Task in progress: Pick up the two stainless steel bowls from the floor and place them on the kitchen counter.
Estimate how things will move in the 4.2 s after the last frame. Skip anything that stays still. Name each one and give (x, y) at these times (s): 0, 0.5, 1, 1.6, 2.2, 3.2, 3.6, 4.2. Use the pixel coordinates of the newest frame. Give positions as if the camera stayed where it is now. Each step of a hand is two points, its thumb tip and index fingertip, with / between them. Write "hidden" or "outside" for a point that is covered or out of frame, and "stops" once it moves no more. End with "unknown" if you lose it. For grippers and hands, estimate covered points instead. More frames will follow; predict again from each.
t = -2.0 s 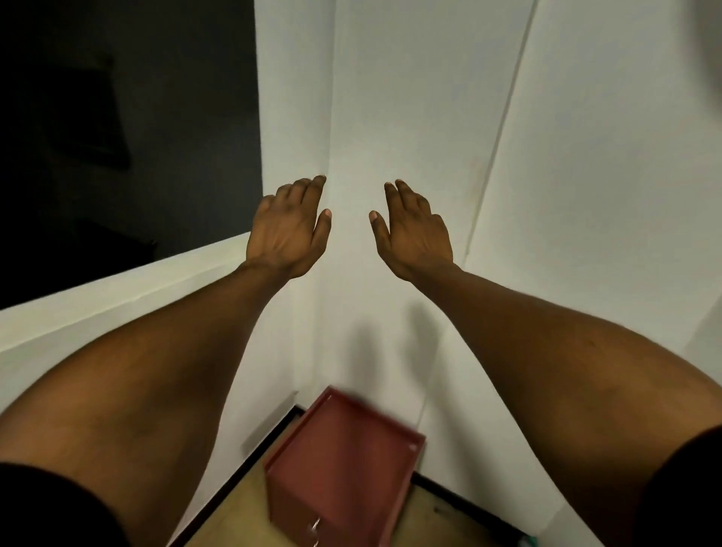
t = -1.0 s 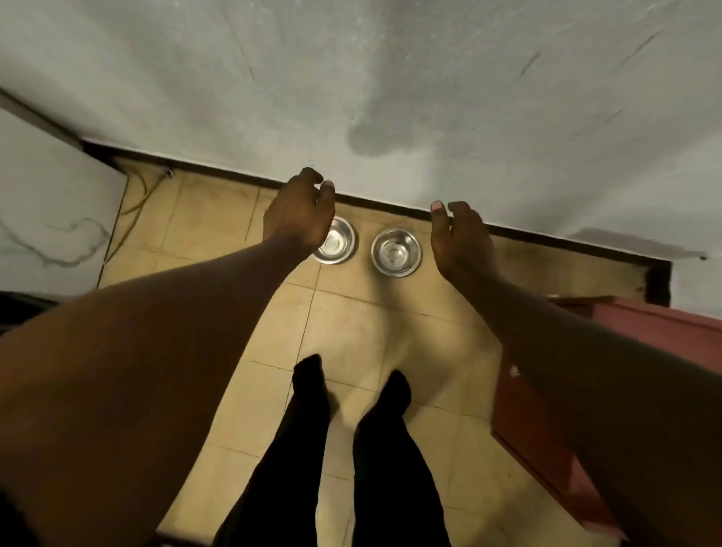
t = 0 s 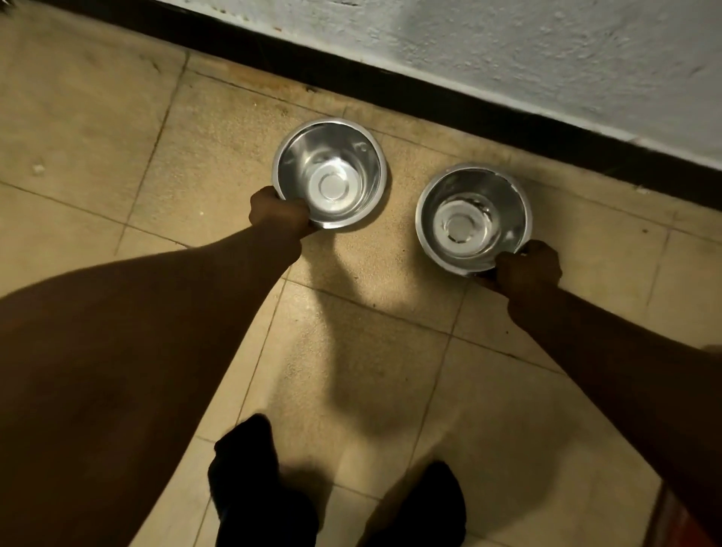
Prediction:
stainless steel bowl: (474, 220) outside hidden hidden hidden hidden hidden hidden
right hand: (495, 261)/(505, 251) outside unknown

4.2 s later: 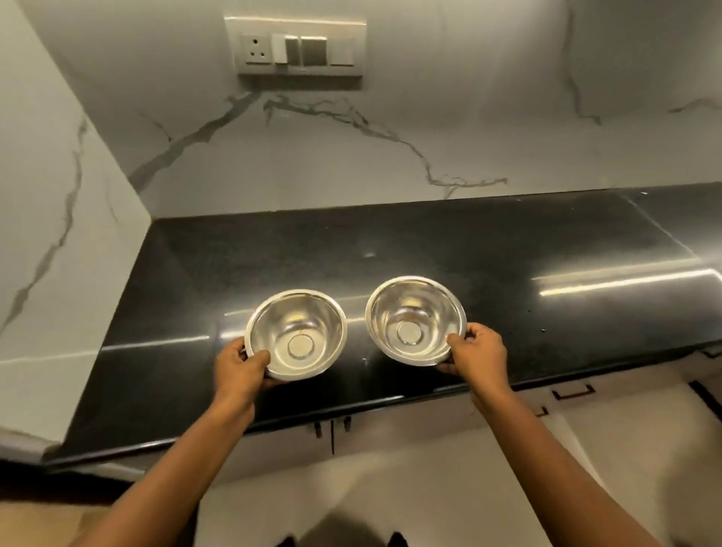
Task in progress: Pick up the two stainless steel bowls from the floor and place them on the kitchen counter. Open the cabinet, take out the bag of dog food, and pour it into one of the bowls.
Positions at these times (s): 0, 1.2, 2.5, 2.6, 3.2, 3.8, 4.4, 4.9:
stainless steel bowl: (415, 320) (416, 346) stops
left hand: (266, 361)/(266, 343) (258, 210)/(239, 196) outside outside unknown
right hand: (452, 341)/(448, 341) (433, 223)/(469, 181) outside outside unknown

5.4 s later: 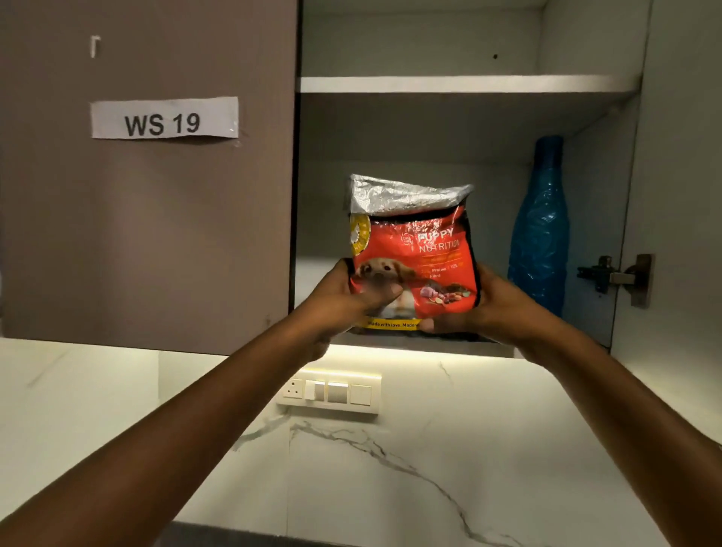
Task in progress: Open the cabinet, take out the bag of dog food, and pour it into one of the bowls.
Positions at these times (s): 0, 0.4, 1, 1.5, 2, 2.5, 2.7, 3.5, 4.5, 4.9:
red puppy food bag: (413, 258) (363, 416) outside outside outside outside outside outside outside outside
left hand: (396, 287)/(378, 263) (348, 465)/(338, 412) outside outside outside outside outside outside outside outside
right hand: (426, 330)/(437, 270) (400, 542)/(425, 402) outside outside outside outside outside outside outside outside

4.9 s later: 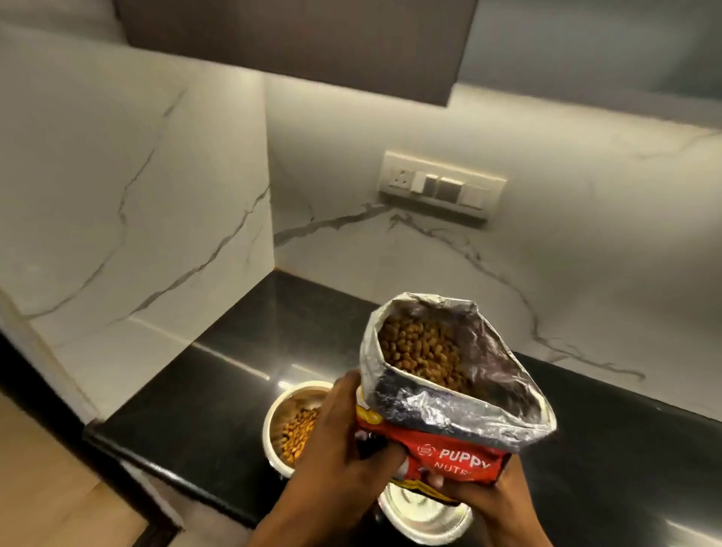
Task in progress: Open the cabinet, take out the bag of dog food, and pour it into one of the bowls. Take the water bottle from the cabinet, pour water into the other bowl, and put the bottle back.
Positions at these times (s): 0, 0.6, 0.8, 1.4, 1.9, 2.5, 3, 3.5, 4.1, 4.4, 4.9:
red puppy food bag: (449, 404) outside outside outside outside outside stops
left hand: (403, 453)/(397, 379) (714, 84)/(700, 13) outside outside outside outside (662, 389)/(639, 316) outside outside outside outside
right hand: (421, 512)/(450, 421) outside outside outside outside outside (637, 438)/(692, 349) outside outside outside outside

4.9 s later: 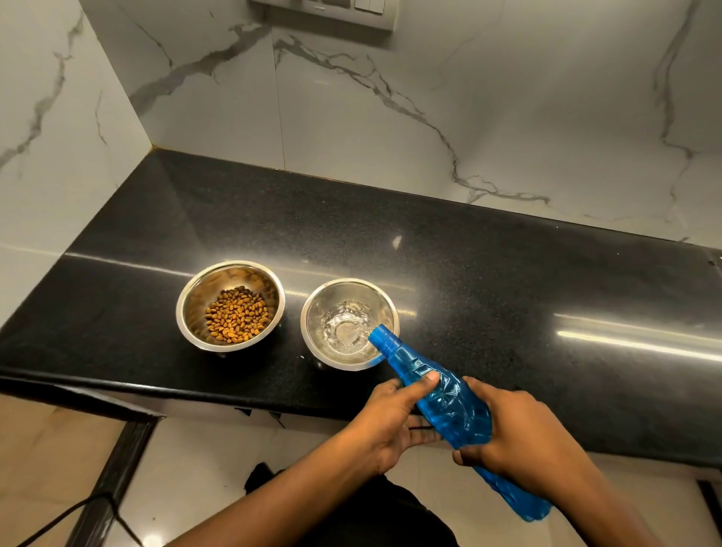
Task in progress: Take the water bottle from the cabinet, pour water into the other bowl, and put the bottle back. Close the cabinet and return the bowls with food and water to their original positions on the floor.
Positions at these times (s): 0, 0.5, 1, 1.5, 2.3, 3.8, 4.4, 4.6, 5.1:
blue plastic water bottle: (455, 416) (454, 416) (448, 398) (628, 50) hidden hidden hidden hidden hidden
left hand: (440, 377)/(432, 380) (440, 380)/(433, 380) (442, 364)/(428, 351) (615, 123)/(581, 41) outside unknown
right hand: (445, 454)/(453, 363) (445, 458)/(450, 373) (441, 456)/(442, 359) (526, 193)/(608, 66) outside unknown

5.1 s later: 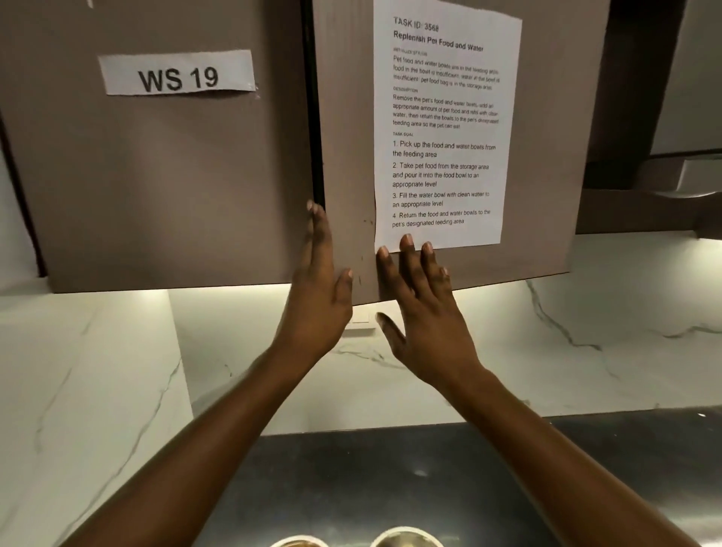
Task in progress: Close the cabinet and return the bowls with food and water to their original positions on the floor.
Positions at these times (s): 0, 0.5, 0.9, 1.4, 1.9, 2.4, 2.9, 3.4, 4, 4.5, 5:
stainless steel bowl: (299, 543) (299, 543) (299, 543) (299, 543) outside outside outside hidden hidden hidden hidden
stainless steel bowl: (406, 538) (406, 538) (406, 538) (406, 538) outside outside outside outside outside outside outside
brown cabinet door with instruction sheet: (451, 141) (455, 176) (444, 212) (444, 212) (444, 212) hidden hidden hidden hidden hidden hidden
left hand: (354, 271)/(321, 206) (342, 263)/(323, 213) (341, 267)/(321, 222) outside outside outside outside unknown
right hand: (378, 312)/(393, 251) (364, 301)/(377, 238) (361, 303)/(374, 243) (440, 545)/(457, 528) outside outside outside outside outside outside outside

